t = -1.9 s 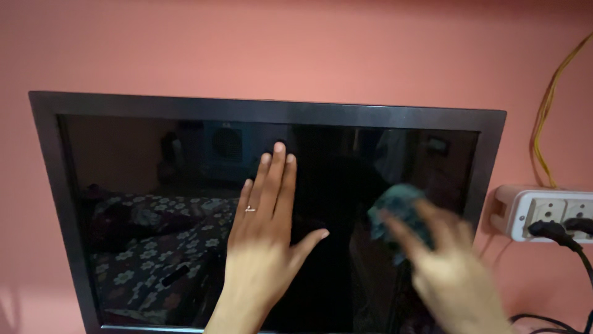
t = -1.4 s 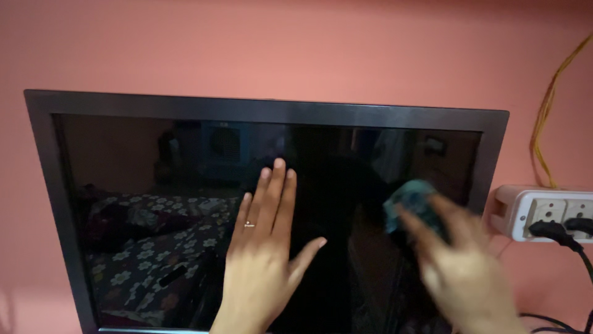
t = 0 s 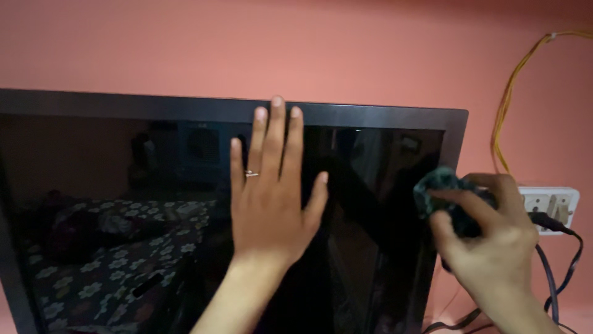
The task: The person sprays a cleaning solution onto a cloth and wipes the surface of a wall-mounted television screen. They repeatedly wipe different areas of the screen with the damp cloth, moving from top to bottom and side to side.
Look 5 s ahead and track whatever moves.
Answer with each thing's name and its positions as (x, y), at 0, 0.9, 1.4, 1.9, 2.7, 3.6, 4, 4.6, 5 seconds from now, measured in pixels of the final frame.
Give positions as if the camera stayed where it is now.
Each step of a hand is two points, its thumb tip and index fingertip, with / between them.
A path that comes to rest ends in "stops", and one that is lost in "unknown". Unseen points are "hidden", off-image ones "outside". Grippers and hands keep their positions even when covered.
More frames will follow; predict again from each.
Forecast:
blue-green patterned cloth: (448, 202) (457, 219) (453, 198) (455, 193) (453, 199) (446, 246) (446, 226) (449, 252) (445, 268)
left hand: (320, 177)/(292, 114) (331, 165)/(303, 103) (358, 174)/(338, 106) (358, 173)/(341, 105) (358, 174)/(341, 100) (357, 170)/(339, 98) (366, 176)/(341, 97) (371, 193)/(344, 93) (368, 194)/(343, 96)
right hand: (443, 210)/(442, 188) (465, 196)/(455, 197) (464, 162)/(446, 169) (461, 153)/(458, 179) (440, 162)/(427, 161) (438, 211)/(420, 196) (448, 187)/(431, 181) (449, 220)/(439, 205) (440, 231)/(445, 214)

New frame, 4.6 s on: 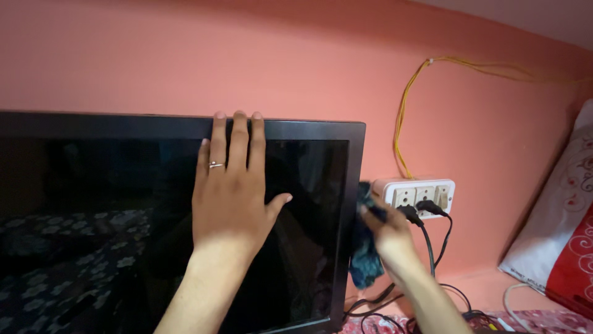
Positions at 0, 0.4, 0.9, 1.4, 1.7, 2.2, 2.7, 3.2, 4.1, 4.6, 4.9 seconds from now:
blue-green patterned cloth: (365, 239) (364, 253) (356, 253) (360, 290) (359, 283) (364, 295) (364, 302) (369, 317) (369, 333) stops
left hand: (288, 196)/(255, 110) (287, 197)/(255, 112) (287, 198)/(258, 114) (286, 199)/(258, 114) (303, 236)/(286, 166) (306, 279)/(307, 207) (305, 282)/(307, 210) (310, 294)/(315, 225) (298, 307)/(297, 250) (296, 309)/(289, 255) (296, 312)/(288, 255)
right hand: (364, 212)/(357, 199) (359, 222)/(363, 207) (357, 224)/(362, 211) (356, 255)/(356, 243) (353, 250)/(351, 232) (355, 264)/(346, 242) (356, 270)/(348, 248) (351, 285)/(344, 269) (351, 298)/(340, 290) (351, 292)/(343, 284) (348, 299)/(340, 295)

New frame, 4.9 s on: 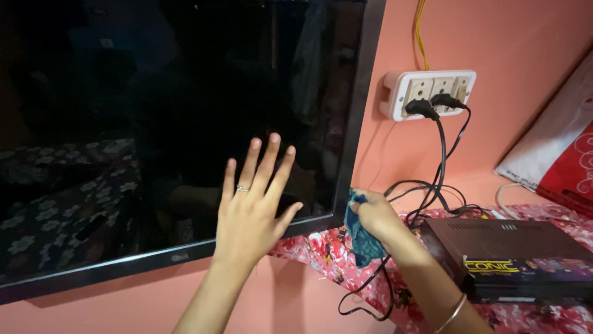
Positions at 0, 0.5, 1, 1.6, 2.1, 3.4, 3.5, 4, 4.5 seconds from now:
blue-green patterned cloth: (364, 232) (348, 215) (326, 179) (320, 196) (304, 204) (290, 199) (290, 190) (280, 185) (271, 197)
left hand: (298, 207)/(289, 150) (294, 209)/(286, 155) (260, 217)/(213, 177) (256, 222)/(213, 182) (256, 227)/(215, 186) (254, 227)/(214, 186) (252, 229)/(214, 186) (244, 225)/(215, 182) (232, 213)/(198, 150)
right hand: (348, 202)/(340, 199) (349, 202)/(363, 185) (336, 212)/(324, 172) (331, 225)/(317, 186) (311, 224)/(300, 191) (307, 225)/(283, 194) (309, 218)/(285, 185) (300, 204)/(274, 173) (288, 216)/(261, 187)

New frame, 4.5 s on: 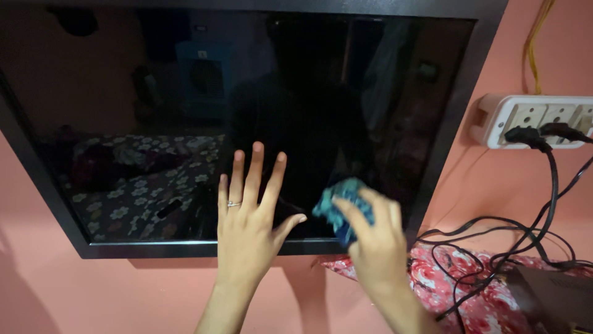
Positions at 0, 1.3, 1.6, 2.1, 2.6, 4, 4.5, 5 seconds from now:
blue-green patterned cloth: (344, 210) (363, 194) (338, 225) (316, 239) (321, 250) (343, 268) (379, 262) (381, 264)
left hand: (304, 220)/(281, 156) (293, 221)/(273, 172) (294, 222)/(274, 177) (292, 224)/(272, 179) (298, 252)/(279, 216) (299, 263)/(290, 239) (297, 263)/(289, 241) (301, 269)/(294, 245)
right hand: (360, 231)/(336, 198) (357, 206)/(360, 180) (342, 246)/(331, 212) (328, 262)/(307, 229) (326, 271)/(312, 240) (351, 281)/(351, 246) (378, 271)/(381, 240) (380, 281)/(386, 247)

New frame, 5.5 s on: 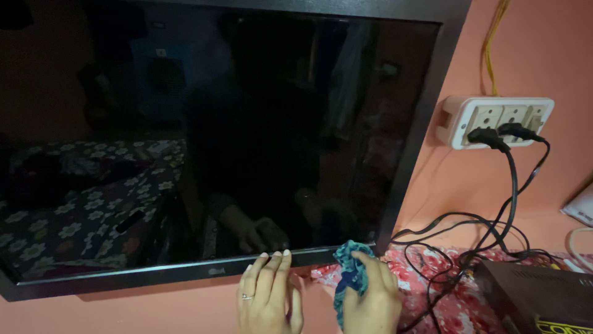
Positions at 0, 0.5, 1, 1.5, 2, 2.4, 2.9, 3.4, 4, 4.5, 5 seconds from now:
blue-green patterned cloth: (351, 272) (368, 266) (360, 262) (316, 265) (296, 270) (306, 267) (336, 267) (395, 235) (390, 237) (393, 230) (397, 227)
left hand: (291, 287)/(284, 253) (288, 293)/(285, 254) (290, 294)/(285, 253) (274, 292)/(271, 255) (258, 294)/(259, 255) (260, 291)/(258, 253) (311, 282)/(307, 250) (318, 283)/(309, 251) (300, 240)/(293, 203) (302, 231)/(292, 190) (300, 218)/(292, 165)
right hand: (355, 288)/(360, 253) (371, 282)/(372, 246) (359, 292)/(354, 246) (322, 304)/(312, 247) (309, 302)/(293, 248) (312, 296)/(302, 246) (341, 293)/(327, 250) (396, 262)/(385, 220) (395, 256)/(386, 219) (393, 248)/(387, 213) (402, 249)/(394, 209)

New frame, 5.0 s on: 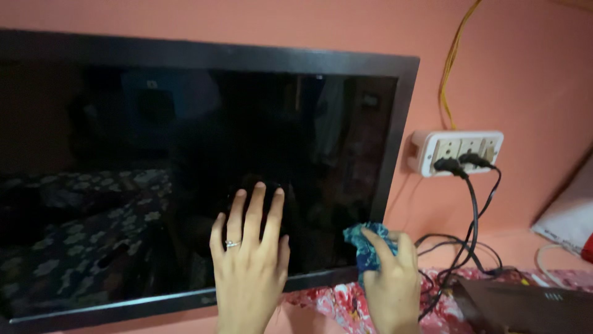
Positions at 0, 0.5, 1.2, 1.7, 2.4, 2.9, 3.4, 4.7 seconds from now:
blue-green patterned cloth: (370, 246) (375, 231) (384, 177) (388, 161) (383, 169) (395, 144) (397, 132) (379, 35)
left hand: (284, 240)/(276, 193) (294, 226)/(295, 161) (292, 209)/(291, 148) (297, 194)/(294, 135) (291, 174)/(287, 106) (293, 151)/(284, 85) (273, 104)/(251, 19) (248, 78)/outside
right hand: (376, 265)/(366, 229) (382, 249)/(371, 209) (391, 194)/(384, 159) (394, 187)/(386, 146) (387, 182)/(383, 143) (396, 171)/(394, 122) (400, 159)/(398, 111) (386, 73)/(374, 16)

